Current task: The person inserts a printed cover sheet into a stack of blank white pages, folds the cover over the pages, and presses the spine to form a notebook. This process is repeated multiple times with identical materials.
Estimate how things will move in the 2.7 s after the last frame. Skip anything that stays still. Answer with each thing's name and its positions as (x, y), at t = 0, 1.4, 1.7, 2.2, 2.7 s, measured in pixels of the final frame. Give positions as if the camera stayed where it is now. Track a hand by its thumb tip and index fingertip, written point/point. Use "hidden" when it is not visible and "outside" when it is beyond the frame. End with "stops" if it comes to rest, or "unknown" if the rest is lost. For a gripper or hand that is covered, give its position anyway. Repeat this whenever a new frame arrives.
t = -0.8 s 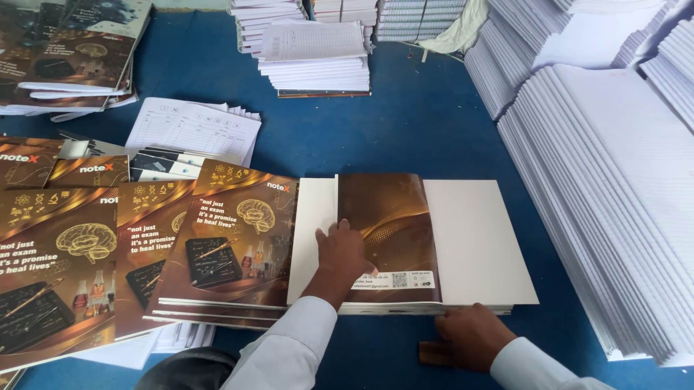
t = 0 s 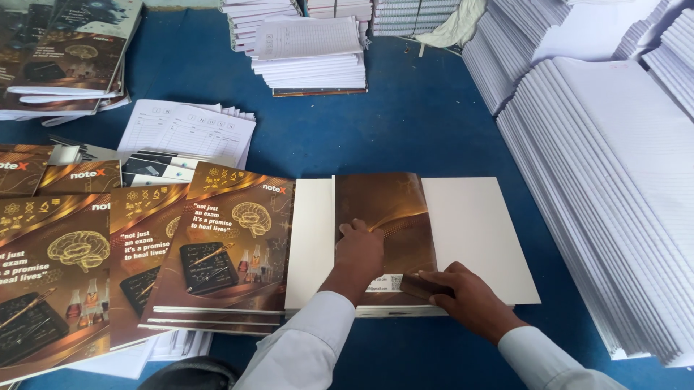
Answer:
small dark wooden block: (425, 287) (415, 173) (417, 187) (422, 266) (428, 331)
left hand: (373, 257)/(374, 236) (377, 266)/(386, 234) stops
right hand: (431, 298)/(423, 275) (419, 180)/(421, 164) (425, 195)/(425, 178) (434, 274)/(424, 256) (442, 345)/(440, 334)

